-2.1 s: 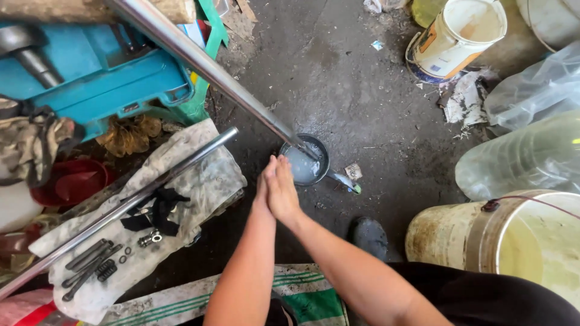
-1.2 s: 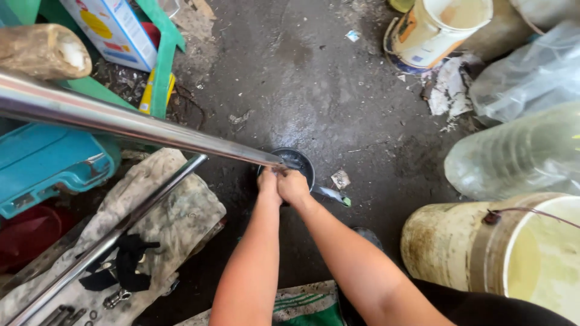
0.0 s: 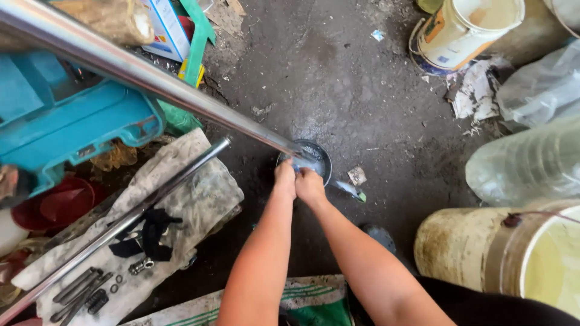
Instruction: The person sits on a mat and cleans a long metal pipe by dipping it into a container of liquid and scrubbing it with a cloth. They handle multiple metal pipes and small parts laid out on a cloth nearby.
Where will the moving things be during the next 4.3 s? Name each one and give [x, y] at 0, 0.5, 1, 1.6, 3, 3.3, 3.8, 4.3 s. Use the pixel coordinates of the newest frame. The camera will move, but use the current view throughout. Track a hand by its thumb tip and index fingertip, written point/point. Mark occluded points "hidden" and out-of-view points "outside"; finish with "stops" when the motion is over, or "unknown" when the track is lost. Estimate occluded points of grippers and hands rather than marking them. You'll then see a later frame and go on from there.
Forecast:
left hand: [296, 154]/[298, 158] [295, 159]/[298, 163] [296, 170]/[303, 172] [297, 169]/[304, 178] [307, 174]/[308, 175] [297, 171]/[301, 179] [307, 177]/[313, 180] [315, 165]/[317, 173]
right hand: [296, 173]/[297, 175] [297, 164]/[298, 167] [293, 186]/[295, 185] [287, 190]/[289, 190] [290, 172]/[286, 179] [284, 177]/[281, 182] [280, 195]/[280, 193] [283, 194]/[285, 192]

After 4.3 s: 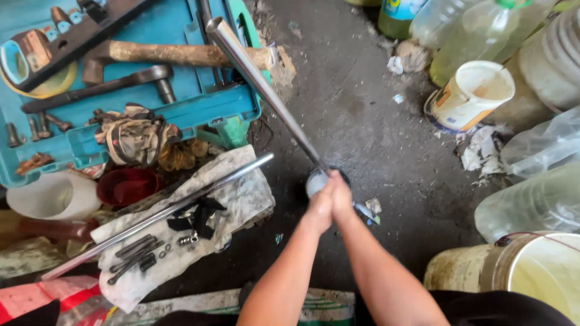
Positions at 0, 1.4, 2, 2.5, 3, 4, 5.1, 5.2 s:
left hand: [341, 170]/[340, 183] [323, 184]/[324, 189] [317, 198]/[322, 203] [321, 193]/[331, 193] [320, 195]/[332, 191] [304, 190]/[323, 182] [326, 197]/[327, 201] [324, 197]/[325, 201]
right hand: [312, 192]/[313, 194] [324, 203]/[327, 207] [323, 204]/[325, 204] [325, 191]/[320, 189] [334, 178]/[337, 180] [325, 189]/[333, 189] [329, 208]/[329, 207] [328, 213]/[329, 213]

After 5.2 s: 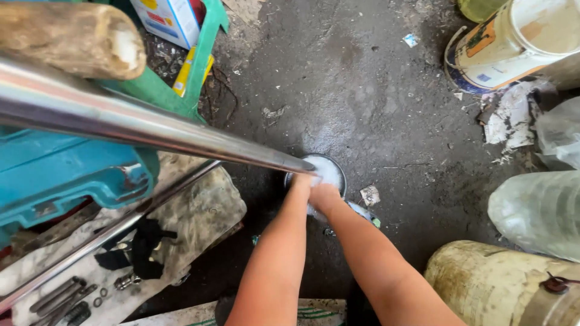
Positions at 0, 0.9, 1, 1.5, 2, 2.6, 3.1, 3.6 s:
long chrome metal pipe: [159, 127] [159, 127] [159, 127] [159, 127] [159, 127] [159, 127] [213, 190] outside
small blue scrubbing pad: hidden hidden hidden [295, 216] [206, 209] stops
left hand: [306, 165]/[307, 168] [291, 178]/[301, 172] [281, 176]/[295, 171] [260, 185]/[282, 180] [289, 203]/[292, 205] [274, 213]/[263, 188] [297, 243]/[270, 195] [377, 289]/[334, 228]
right hand: [310, 189]/[311, 187] [301, 180]/[300, 180] [282, 199]/[289, 190] [304, 190]/[304, 181] [296, 186]/[296, 183] [257, 124]/[260, 96] outside/[26, 99] outside

